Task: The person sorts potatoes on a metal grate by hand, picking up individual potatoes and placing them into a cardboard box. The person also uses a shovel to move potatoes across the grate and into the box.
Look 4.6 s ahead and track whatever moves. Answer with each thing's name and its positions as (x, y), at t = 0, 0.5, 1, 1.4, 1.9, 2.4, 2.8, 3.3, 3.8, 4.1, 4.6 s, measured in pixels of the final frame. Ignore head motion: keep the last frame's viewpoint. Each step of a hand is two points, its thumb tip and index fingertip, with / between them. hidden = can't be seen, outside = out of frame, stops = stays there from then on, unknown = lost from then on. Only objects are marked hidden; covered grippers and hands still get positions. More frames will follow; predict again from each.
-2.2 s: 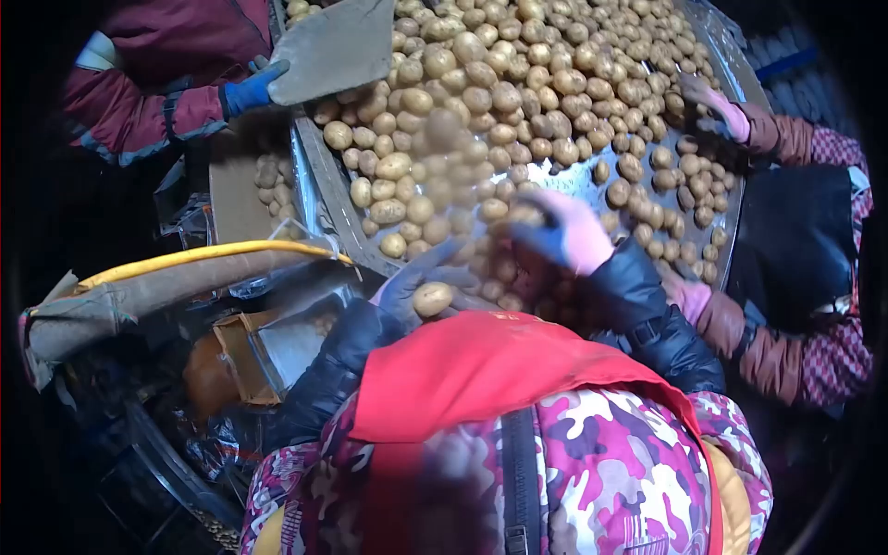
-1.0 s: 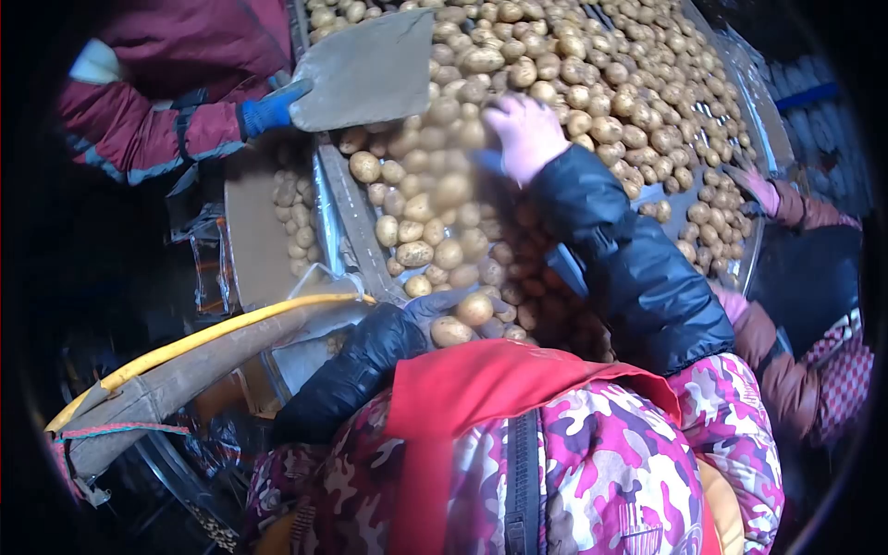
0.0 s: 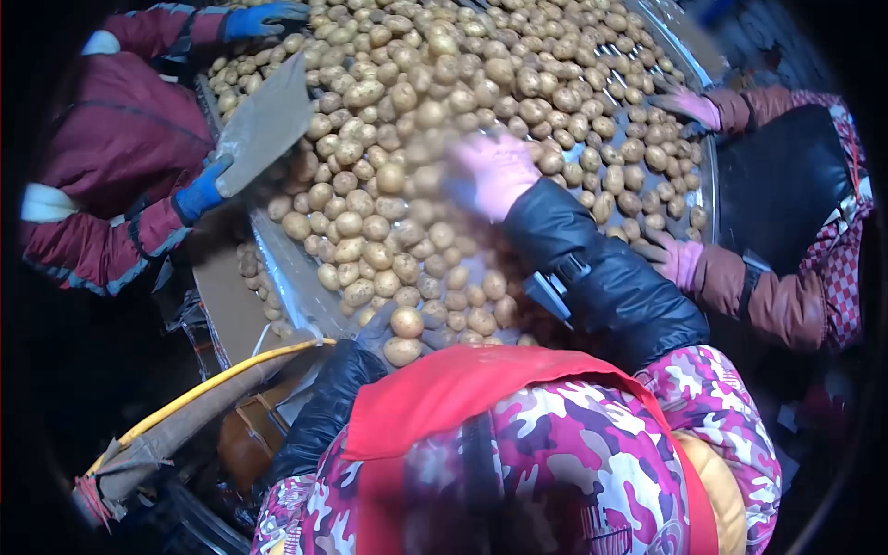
oval yellow potato: (402, 351) (400, 350) (400, 339) (400, 336) (356, 358) (317, 377) hidden hidden hidden hidden hidden
left hand: (387, 295)/(434, 313) (390, 293)/(434, 313) (387, 298)/(428, 298) (376, 297)/(419, 292) (427, 322)/(406, 281) (331, 385)/(313, 361) (325, 381)/(324, 372) (392, 290)/(406, 282) (412, 266)/(425, 263) (410, 246)/(416, 236) (388, 290)/(385, 269)
right hand: (453, 179)/(451, 147) (571, 240)/(576, 216) (494, 184)/(486, 167) (517, 202)/(515, 188) (493, 249)/(488, 237) (493, 266)/(487, 242) (502, 243)/(496, 222) (424, 218)/(414, 180) (475, 114)/(493, 88) (551, 237)/(552, 195) (415, 74)/(414, 41)

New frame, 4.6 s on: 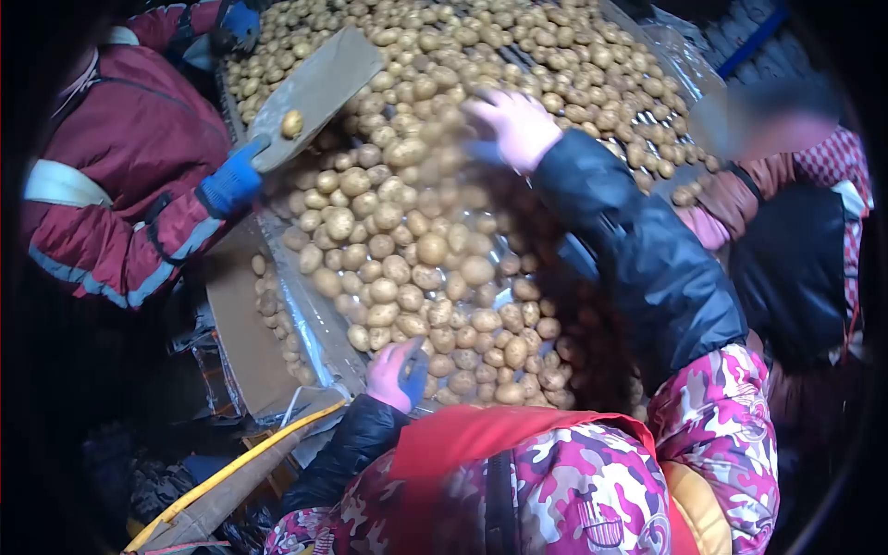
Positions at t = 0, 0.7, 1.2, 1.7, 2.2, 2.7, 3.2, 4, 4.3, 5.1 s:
left hand: (421, 360)/(420, 340) (400, 369)/(397, 354) (395, 375)/(392, 370) (398, 368)/(393, 364) (402, 371)/(394, 362) (406, 401)/(395, 368) (412, 360)/(410, 338) (367, 349)/(353, 320) (383, 365)/(374, 348) (397, 374)/(390, 351)
right hand: (467, 145)/(467, 106) (580, 268)/(587, 243) (417, 347)/(395, 322) (601, 287)/(618, 252) (493, 311)/(489, 272) (458, 195)/(457, 192) (481, 275)/(481, 258) (430, 350)/(415, 328) (383, 338)/(359, 307) (302, 285)/(272, 270)

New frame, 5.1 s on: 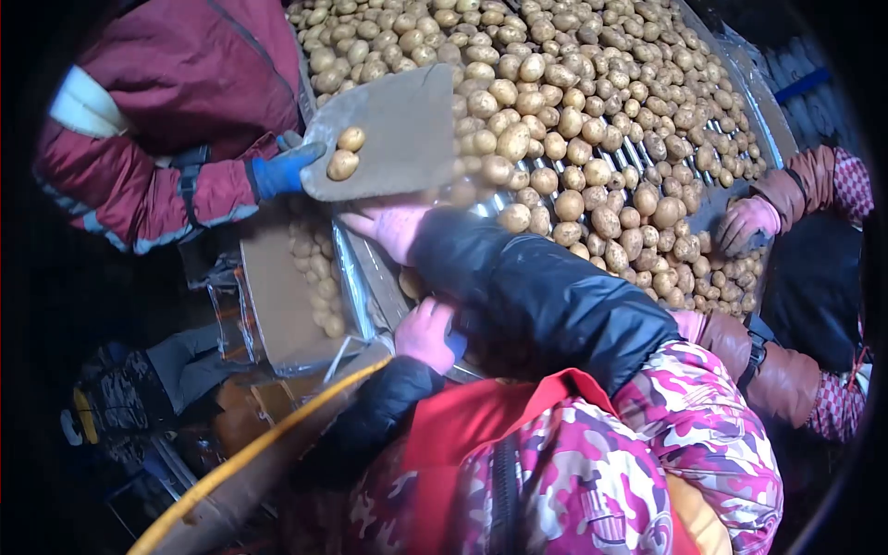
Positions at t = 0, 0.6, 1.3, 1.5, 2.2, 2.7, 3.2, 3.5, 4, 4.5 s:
left hand: (456, 333)/(453, 308) (466, 344)/(469, 325) (457, 339)/(466, 310) (465, 327)/(468, 309) (465, 340)/(464, 326) (470, 333)/(477, 317) (473, 328)/(475, 317) (471, 329)/(473, 311) (468, 335)/(470, 311) (468, 325)/(471, 311)
right hand: (368, 224)/(337, 203) (464, 297)/(464, 288) (515, 168)/(509, 140) (511, 209)/(497, 210) (457, 294)/(458, 283) (441, 265)/(442, 218) (605, 243)/(608, 202) (660, 215)/(681, 188) (384, 147)/(386, 116) (557, 250)/(548, 211)

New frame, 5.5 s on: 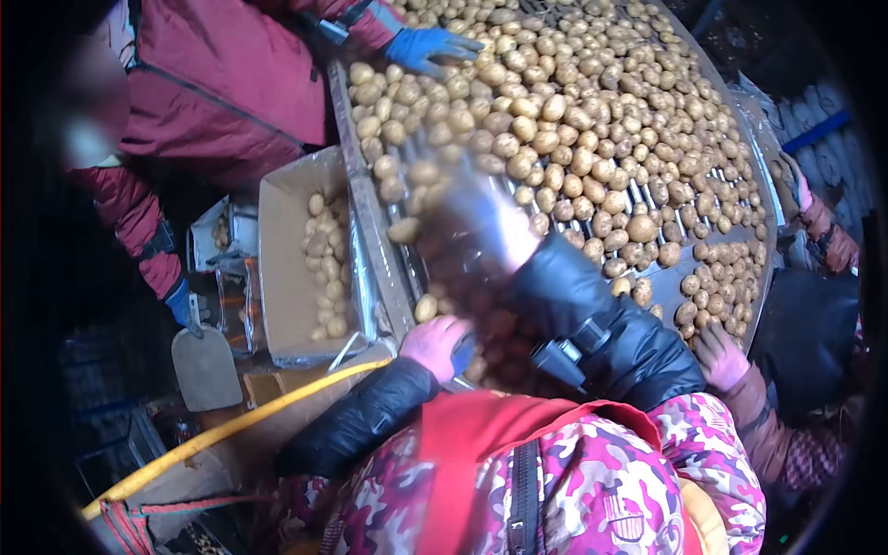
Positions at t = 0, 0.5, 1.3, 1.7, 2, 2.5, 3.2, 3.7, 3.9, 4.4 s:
right hand: (443, 195)/(439, 196) (539, 151)/(556, 116) (499, 129)/(494, 124) (545, 158)/(556, 139) (530, 156)/(548, 141) (618, 125)/(633, 102) (619, 338)/(647, 307) (539, 368)/(535, 344) (581, 337)/(580, 311) (646, 340)/(663, 319)

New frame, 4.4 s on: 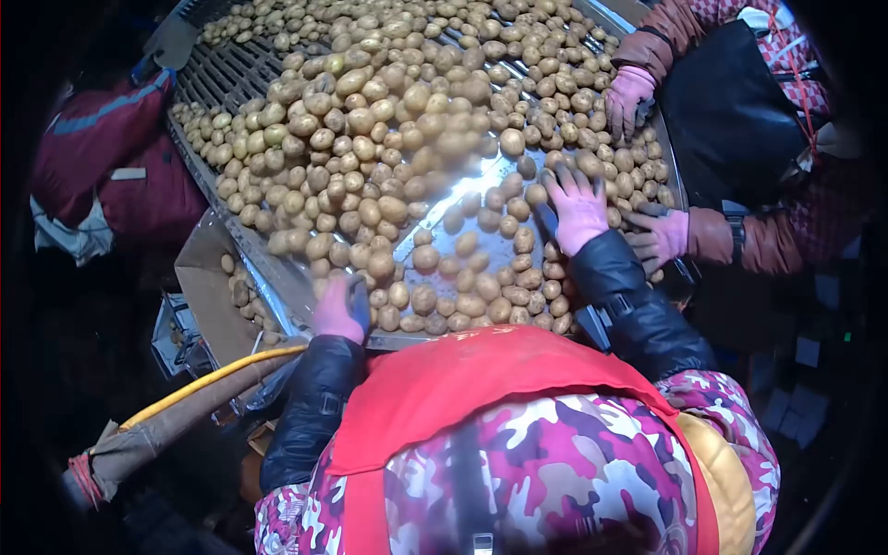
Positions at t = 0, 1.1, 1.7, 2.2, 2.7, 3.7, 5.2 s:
left hand: (360, 286)/(355, 276) (320, 283)/(299, 272) (328, 281)/(318, 266) (331, 283)/(322, 267) (331, 287)/(321, 267) (337, 296)/(327, 264) (347, 301)/(335, 274)
right hand: (541, 205)/(545, 175) (358, 278)/(341, 262) (471, 243)/(471, 206) (518, 334)/(517, 293) (518, 201)/(530, 162) (303, 168)/(305, 169) (331, 103)/(332, 99)

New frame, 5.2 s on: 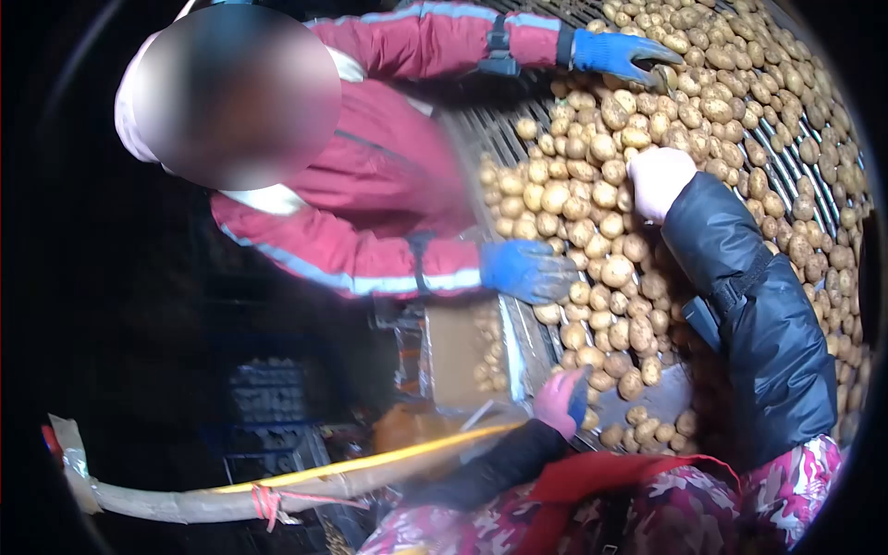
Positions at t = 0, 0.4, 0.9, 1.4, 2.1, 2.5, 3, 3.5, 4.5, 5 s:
round yellow potato: hidden (632, 358) (624, 346) (617, 336) (555, 441) (499, 468) (424, 462) hidden hidden hidden
left hand: (579, 394)/(582, 365) (593, 380)/(630, 380) (436, 407)/(458, 414) (456, 409)/(460, 404) (539, 426)/(568, 442) (482, 465)/(499, 468) (415, 469)/(430, 462) (450, 457)/(456, 454) (604, 388)/(604, 349) (605, 391)/(606, 351)
right hand: (644, 186)/(644, 178) (614, 375)/(605, 343) (611, 379)/(608, 368) (638, 327)/(616, 311) (568, 453)/(555, 408) (668, 365)/(651, 330) (669, 363)/(651, 331) (670, 364)/(655, 331) (635, 276)/(632, 222) (674, 438)/(682, 396)

